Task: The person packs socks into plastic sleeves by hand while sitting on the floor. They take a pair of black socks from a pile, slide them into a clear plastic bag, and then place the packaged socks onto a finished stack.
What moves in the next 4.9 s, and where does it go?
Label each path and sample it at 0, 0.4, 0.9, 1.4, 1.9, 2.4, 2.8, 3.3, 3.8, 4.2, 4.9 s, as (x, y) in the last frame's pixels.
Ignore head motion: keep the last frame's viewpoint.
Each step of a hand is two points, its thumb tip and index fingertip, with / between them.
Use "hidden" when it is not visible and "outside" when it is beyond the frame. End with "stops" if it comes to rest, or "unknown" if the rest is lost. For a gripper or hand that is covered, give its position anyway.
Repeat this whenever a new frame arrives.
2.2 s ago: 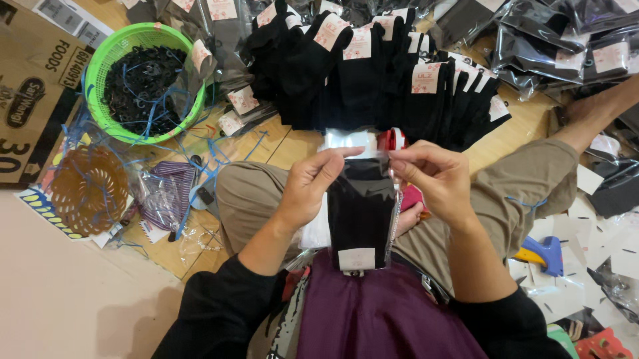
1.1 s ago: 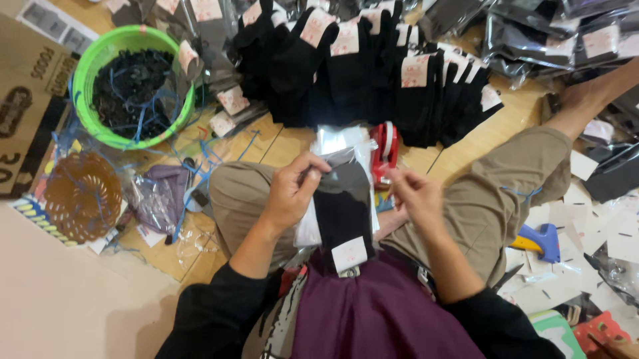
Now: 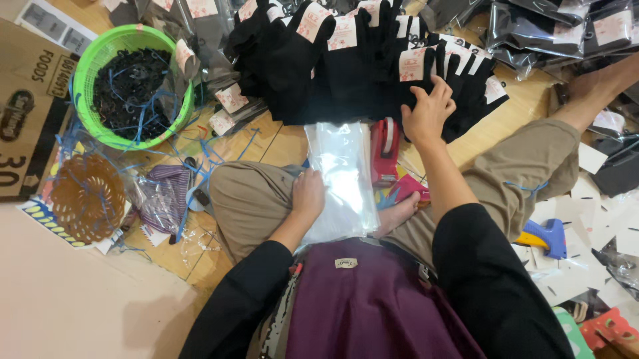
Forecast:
pair of black socks with label: (409, 90) (458, 96) (396, 203) (347, 226) (359, 237) (335, 207) (347, 190) (338, 210) (363, 250) (354, 236) (350, 223)
clear plastic sleeve: (339, 179) (336, 176) (303, 140) (355, 126) (355, 210) (351, 205) (373, 158) (342, 209) (368, 230) (363, 220) (357, 209)
left hand: (327, 188)/(319, 181) (314, 166)/(309, 169) (274, 121)/(279, 128) (365, 200)/(370, 179) (345, 203)/(360, 185) (351, 194)/(327, 132) (366, 215)/(357, 162) (332, 155)/(336, 152) (353, 208)/(369, 188) (344, 173)/(357, 165) (329, 171)/(344, 169)
right hand: (404, 108)/(413, 91) (464, 83)/(480, 93) (400, 192)/(422, 157) (375, 183)/(394, 141) (355, 188)/(408, 188) (369, 192)/(368, 196) (395, 156)/(388, 164) (331, 286)/(338, 287) (366, 193)/(388, 149) (386, 175)/(380, 170) (387, 192)/(389, 200)

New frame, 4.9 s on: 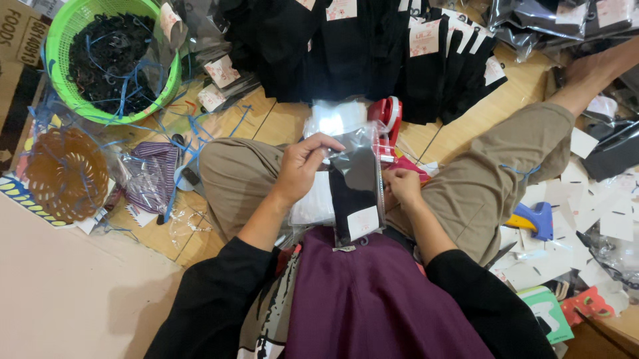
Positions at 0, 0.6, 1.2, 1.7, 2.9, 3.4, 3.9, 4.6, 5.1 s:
pair of black socks with label: (355, 194) (372, 196) hidden hidden hidden hidden hidden hidden hidden
clear plastic sleeve: (355, 186) (372, 193) hidden hidden hidden hidden hidden hidden hidden
pair of black socks with label: (424, 72) (424, 72) (424, 72) (439, 76) (382, 182) (360, 151) (373, 149) (345, 190) (370, 185)
clear plastic sleeve: hidden (339, 139) (337, 160) (343, 151) (378, 81) (352, 177) (369, 154) (343, 209) (377, 186)
left hand: (327, 146)/(343, 144) (359, 178)/(372, 181) (317, 155)/(311, 163) (327, 145)/(332, 152) (387, 184)/(382, 152) (348, 191)/(355, 151) (384, 171)/(375, 108) (347, 158)/(348, 140) (320, 132)/(324, 117)
right hand: (383, 173)/(384, 181) (389, 167)/(398, 158) (431, 77)/(435, 61) (450, 72)/(468, 81) (396, 159)/(396, 153) (402, 215)/(375, 170) (384, 155)/(380, 163) (347, 227)/(343, 215) (388, 193)/(396, 165)

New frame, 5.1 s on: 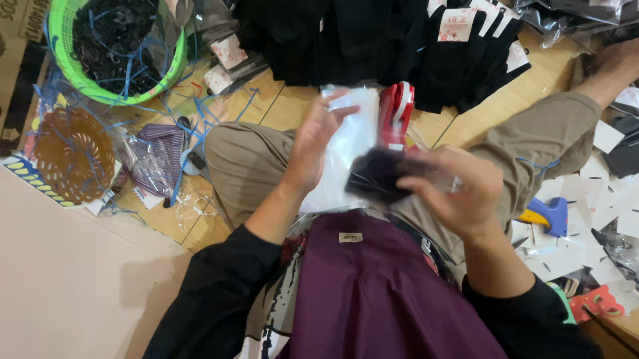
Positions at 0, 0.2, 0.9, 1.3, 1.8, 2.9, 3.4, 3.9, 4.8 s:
pair of black socks with label: (384, 177) (378, 186) (357, 179) (365, 184) (584, 1) hidden hidden hidden hidden
clear plastic sleeve: (389, 177) (379, 183) (357, 174) (366, 174) (583, 2) hidden hidden hidden hidden
pair of black socks with label: (446, 60) (446, 60) (446, 60) (446, 60) hidden (434, 74) (444, 115) (363, 179) (384, 161)
clear plastic sleeve: hidden hidden hidden hidden (351, 144) (344, 138) (323, 105) (349, 99) (381, 67)
left hand: (331, 118)/(335, 101) (370, 132)/(388, 121) (327, 124)/(337, 125) (338, 132)/(352, 133) (355, 132)/(349, 107) (324, 135)/(317, 141) (293, 85)/(298, 97) (345, 113)/(332, 70) (386, 156)/(388, 124)
right hand: (401, 184)/(411, 155) (416, 140)/(409, 134) (402, 145)/(401, 143) (410, 138)/(407, 142) (582, 30)/outside (448, 65)/(469, 64) (464, 110)/(482, 88) (375, 161)/(380, 156) (404, 149)/(432, 108)

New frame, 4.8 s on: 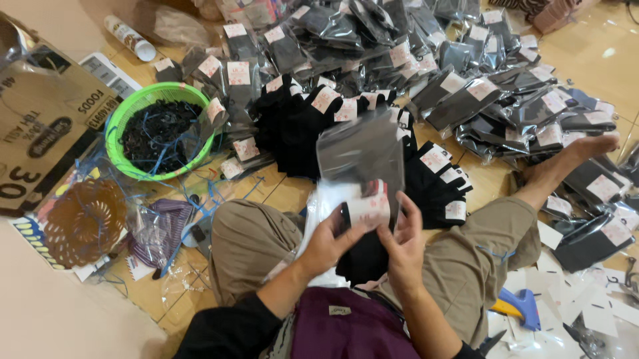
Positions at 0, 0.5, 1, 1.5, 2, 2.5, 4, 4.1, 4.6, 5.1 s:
pair of black socks with label: (365, 236) (362, 277) (350, 219) (362, 199) (326, 255) (339, 272) (375, 249) (385, 239) (335, 216) (354, 262)
clear plastic sleeve: (361, 165) (352, 259) (345, 241) (355, 215) (325, 263) (336, 278) (368, 260) (377, 249) (334, 225) (355, 257)
left hand: (366, 226)/(367, 204) (342, 253)/(360, 237) (357, 248)/(349, 190) (371, 263)/(381, 239) (319, 207)/(322, 205) (345, 222)/(342, 216) (355, 268)/(354, 255) (347, 276)/(348, 269) (334, 237)/(332, 247) (346, 215)/(360, 208)
right hand: (380, 224)/(400, 196) (394, 245)/(372, 238) (364, 238)/(361, 255) (371, 206)/(368, 213) (323, 318)/(323, 319) (350, 229)/(353, 218) (410, 194)/(405, 202) (429, 186)/(420, 194) (351, 269)/(339, 254) (379, 227)/(378, 218)

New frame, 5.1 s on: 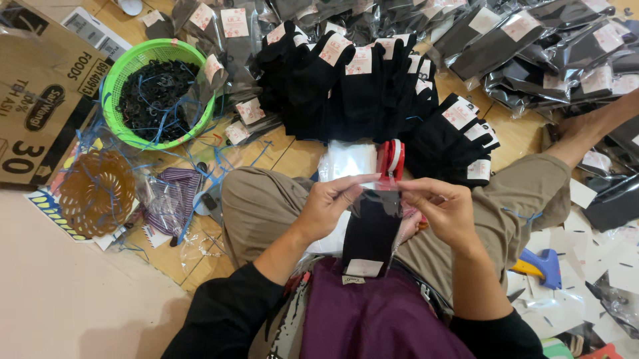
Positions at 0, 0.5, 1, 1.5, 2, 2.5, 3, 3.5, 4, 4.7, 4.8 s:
pair of black socks with label: (371, 232) (361, 224) (363, 231) (372, 236) (555, 67) (502, 97) stops
clear plastic sleeve: (372, 227) (362, 217) (364, 223) (375, 230) (555, 67) (499, 97) stops
pair of black socks with label: (440, 135) (440, 135) (440, 135) (440, 135) (440, 135) (440, 135) (444, 164) (444, 177) (403, 229) (382, 223) (389, 229)
clear plastic sleeve: hidden hidden hidden hidden (350, 196) (345, 196) (347, 196) (338, 178) (310, 158) (349, 136) (378, 136)
left hand: (363, 184)/(379, 176) (337, 178)/(354, 182) (339, 181)/(354, 189) (359, 203)/(374, 211) (343, 207)/(323, 191) (327, 190)/(322, 191) (334, 186)/(326, 193) (327, 150)/(333, 159) (324, 149)/(337, 147) (387, 184)/(379, 146) (398, 204)/(398, 175)
right hand: (398, 195)/(398, 185) (388, 188)/(390, 185) (393, 204)/(395, 211) (384, 206)/(403, 174) (509, 140)/(562, 126) (429, 140)/(445, 129) (452, 155)/(470, 151) (450, 169)/(455, 158) (397, 209)/(407, 194) (388, 193)/(399, 179) (400, 192)/(411, 171)

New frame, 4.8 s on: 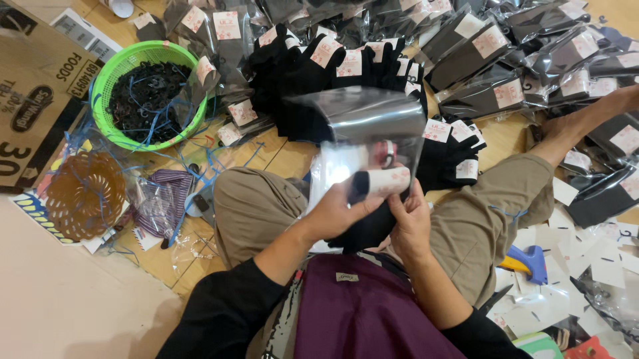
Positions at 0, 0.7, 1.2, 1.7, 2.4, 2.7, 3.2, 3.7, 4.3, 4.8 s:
pair of black socks with label: (371, 207) (378, 228) (371, 175) (404, 193) (410, 126) (353, 198) (354, 209) (371, 165) (368, 204) (359, 214)
clear plastic sleeve: (367, 135) (341, 167) (351, 226) (381, 204) (408, 149) (352, 218) (351, 232) (367, 184) (368, 219) (357, 220)
left hand: (386, 199)/(387, 172) (370, 227)/(371, 201) (369, 205)/(350, 133) (401, 216)/(385, 126) (361, 191)/(383, 188) (342, 166)/(348, 168) (371, 198)/(371, 176) (364, 207)/(356, 193) (353, 165)/(372, 154) (331, 175)/(338, 175)
right hand: (390, 189)/(400, 169) (383, 201)/(382, 197) (365, 223)/(368, 222) (382, 184)/(386, 200) (420, 147)/(409, 153) (340, 269)/(350, 274) (378, 207)/(384, 193) (409, 199)/(425, 153) (400, 178)/(397, 169) (379, 191)/(381, 185)

